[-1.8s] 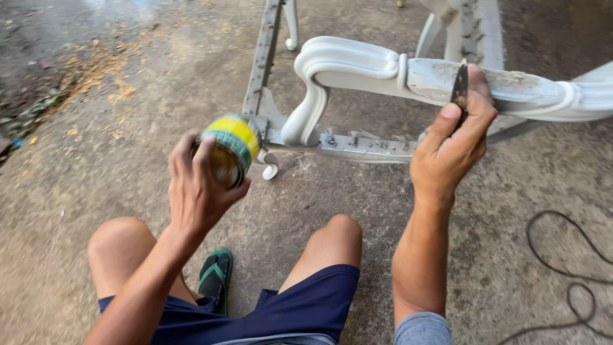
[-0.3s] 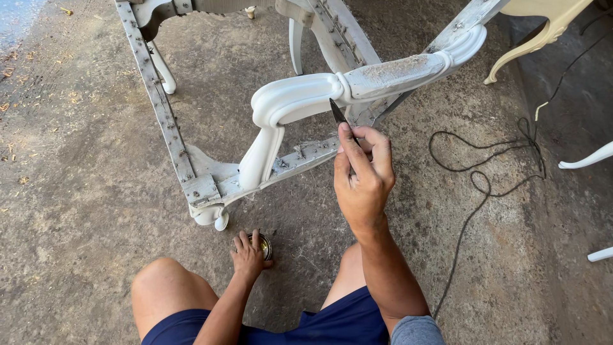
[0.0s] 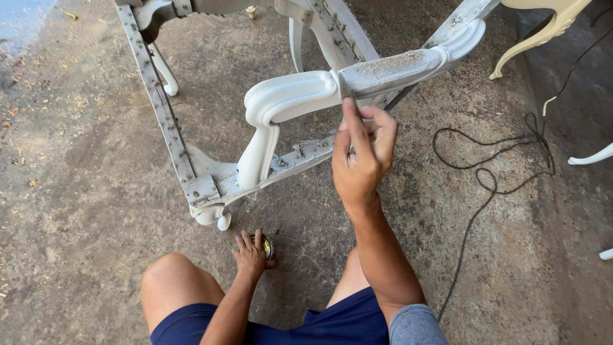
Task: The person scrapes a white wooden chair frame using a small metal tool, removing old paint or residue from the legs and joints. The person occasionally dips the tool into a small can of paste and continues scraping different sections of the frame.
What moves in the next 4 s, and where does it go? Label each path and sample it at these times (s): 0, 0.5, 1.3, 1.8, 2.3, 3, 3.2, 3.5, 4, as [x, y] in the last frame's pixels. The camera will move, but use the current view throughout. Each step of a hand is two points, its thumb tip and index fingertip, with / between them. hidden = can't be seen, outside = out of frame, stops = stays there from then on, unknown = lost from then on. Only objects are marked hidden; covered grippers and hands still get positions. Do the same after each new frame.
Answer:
yellow and green paste can: [262, 249] [264, 253] [265, 251] [264, 252] [266, 251] [267, 250] [267, 250] [268, 247] [273, 244]
round gold can lid: [261, 248] [263, 251] [264, 249] [263, 249] [265, 250] [266, 248] [267, 248] [267, 245] [272, 242]
small metal scraper blade: [349, 101] [330, 121] [330, 124] [335, 121] [339, 122] [338, 117] [340, 118] [338, 111] [343, 174]
left hand: [274, 266]/[257, 229] [276, 267]/[258, 230] [278, 267]/[259, 230] [278, 266]/[260, 231] [279, 266]/[260, 230] [280, 265]/[261, 229] [280, 263]/[261, 228] [282, 262]/[262, 227] [282, 258]/[270, 226]
right hand: [346, 123]/[347, 100] [331, 137]/[334, 117] [327, 135]/[334, 116] [335, 134]/[337, 114] [336, 134]/[341, 117] [335, 136]/[339, 116] [338, 136]/[341, 117] [340, 137]/[340, 114] [345, 179]/[341, 164]

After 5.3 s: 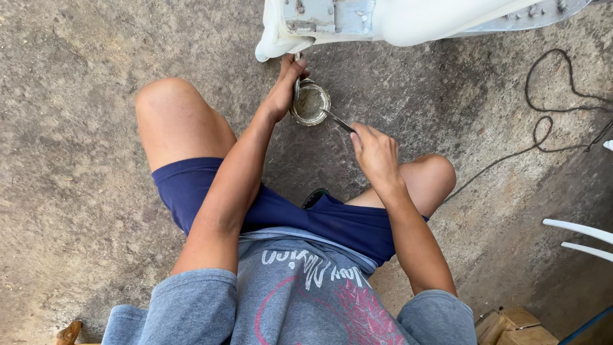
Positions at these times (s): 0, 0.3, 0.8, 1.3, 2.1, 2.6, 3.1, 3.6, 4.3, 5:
yellow and green paste can: [310, 103] [310, 103] [310, 103] [310, 103] [328, 122] [325, 100] [324, 100] [372, 144] [419, 38] [425, 40]
round gold can lid: [296, 90] [296, 88] [294, 87] [299, 88] [330, 120] [330, 99] [330, 100] [372, 152] outside outside
small metal scraper blade: [340, 123] [317, 104] [310, 89] [344, 107] [582, 209] outside outside outside outside outside
left hand: [301, 62]/[296, 49] [295, 60]/[294, 46] [296, 60]/[289, 44] [300, 58]/[291, 45] [330, 136]/[344, 96] [331, 124]/[338, 78] [330, 125]/[341, 80] [371, 190]/[397, 113] [517, 8]/outside [513, 12]/outside
right hand: [356, 134]/[353, 125] [324, 113]/[321, 99] [314, 98]/[308, 88] [361, 111]/[360, 102] [524, 205]/[550, 196] outside outside outside outside outside

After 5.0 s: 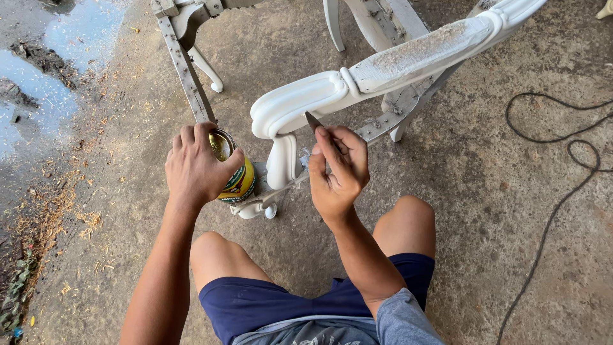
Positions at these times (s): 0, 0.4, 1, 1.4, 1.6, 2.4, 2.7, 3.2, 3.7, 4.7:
yellow and green paste can: [236, 179] [236, 181] [237, 180] [237, 179] [238, 179] [237, 179] [236, 181] [234, 181] [224, 182] [233, 241]
round gold can lid: [217, 148] [218, 149] [218, 148] [218, 148] [218, 148] [218, 148] [216, 151] [216, 152] [208, 151] [217, 248]
small metal scraper blade: [322, 131] [322, 136] [319, 134] [316, 132] [317, 130] [315, 136] [319, 142] [329, 128] [322, 158] [368, 171]
left hand: [238, 153]/[210, 130] [239, 154]/[210, 131] [240, 154]/[211, 131] [240, 153]/[212, 129] [239, 154]/[211, 130] [239, 154]/[210, 130] [239, 156]/[210, 133] [242, 155]/[213, 133] [237, 149]/[206, 126] [241, 276]/[210, 216]
right hand: [320, 146]/[321, 131] [320, 147]/[320, 131] [328, 145]/[327, 129] [310, 142]/[312, 129] [313, 139]/[316, 129] [315, 144]/[314, 130] [325, 154]/[319, 135] [336, 146]/[327, 131] [328, 166]/[324, 155] [368, 181]/[370, 168]

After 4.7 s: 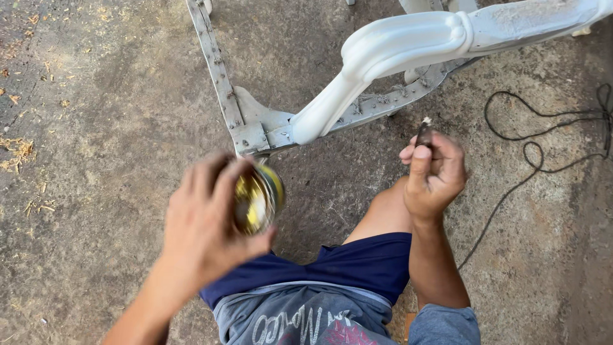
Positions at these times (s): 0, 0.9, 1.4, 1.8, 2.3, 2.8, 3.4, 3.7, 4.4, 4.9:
yellow and green paste can: [262, 195] [297, 182] [300, 182] [298, 181] [302, 179] [298, 181] [286, 184] stops
round gold can lid: [248, 201] [284, 176] [288, 185] [290, 184] [291, 182] [300, 179] [287, 187] stops
small metal scraper blade: [422, 137] [331, 186] [299, 178] [300, 173] [308, 175] [353, 192] [428, 152] [391, 127] [408, 133] [424, 140]
white wooden armchair frame: [345, 62] [345, 62] [345, 62] [345, 62] [345, 62] [345, 62] [345, 62] [345, 62] [377, 22] [377, 19]
left hand: [268, 232]/[240, 163] [293, 185]/[274, 158] [290, 197]/[282, 169] [289, 195]/[281, 168] [291, 193]/[282, 165] [305, 200]/[302, 163] [320, 198]/[308, 166] [304, 164]/[277, 126] [323, 95]/[296, 76] [340, 54]/[305, 20]
right hand: [419, 146]/[427, 134] [347, 195]/[334, 180] [308, 185]/[302, 177] [300, 177]/[296, 172] [322, 172]/[318, 166] [376, 193]/[374, 188] [408, 164]/[407, 160] [375, 139]/[376, 134] [385, 138]/[384, 134] [394, 138]/[396, 134]

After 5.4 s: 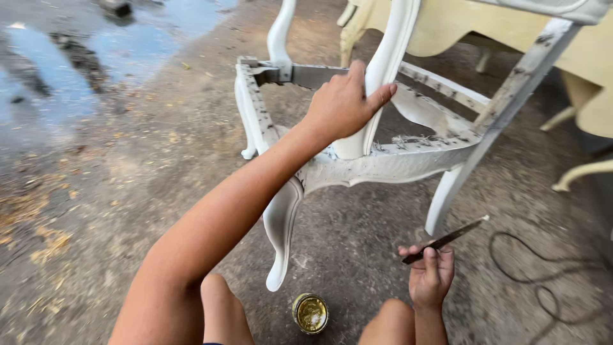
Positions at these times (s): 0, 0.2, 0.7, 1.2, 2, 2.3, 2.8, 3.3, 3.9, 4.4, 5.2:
small metal scraper blade: [444, 240] [458, 233] [450, 184] [457, 191] [453, 101] [453, 46] [472, 39] [472, 34] [475, 54] [478, 51] [463, 41]
white wooden armchair frame: [374, 115] [355, 111] [375, 107] [414, 112] [401, 91] [389, 88] [383, 89] stops
left hand: [395, 85]/[362, 81] [390, 97]/[360, 88] [390, 122]/[363, 116] [383, 82]/[360, 78] [383, 92]/[365, 79] [378, 95]/[362, 80] [378, 95]/[361, 82] stops
right hand: [432, 247]/[433, 241] [443, 246]/[439, 246] [443, 186]/[438, 180] [447, 195]/[439, 193] [463, 120]/[467, 96] [467, 64]/[464, 32] [453, 50]/[443, 21] [448, 43]/[439, 21] [452, 59]/[443, 30] [452, 55]/[442, 25] [451, 54]/[451, 22]

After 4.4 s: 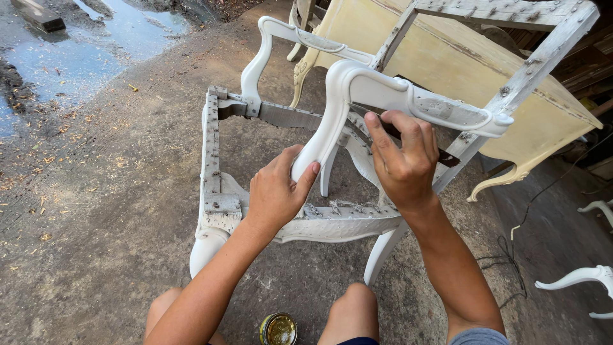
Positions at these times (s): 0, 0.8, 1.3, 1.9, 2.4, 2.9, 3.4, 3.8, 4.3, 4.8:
small metal scraper blade: [397, 132] [385, 122] [383, 126] [381, 123] [370, 116] [372, 119] [378, 133] [381, 125] [389, 166] [397, 201]
white wooden armchair frame: [320, 159] [320, 159] [320, 157] [319, 157] [318, 157] [319, 158] [344, 165] [369, 175] [370, 183] [376, 188]
left hand: [317, 164]/[302, 148] [317, 165]/[301, 149] [316, 165]/[303, 149] [317, 164]/[302, 149] [317, 165]/[302, 150] [316, 164]/[301, 150] [322, 166]/[307, 150] [329, 169]/[314, 154] [327, 166]/[311, 152] [323, 168]/[299, 159]
right hand: [378, 130]/[367, 111] [377, 128]/[374, 108] [371, 130]/[367, 111] [369, 130]/[362, 110] [367, 131]/[363, 113] [371, 131]/[368, 111] [379, 146]/[381, 129] [380, 139]/[382, 116] [378, 181]/[381, 167] [397, 199]/[391, 190]

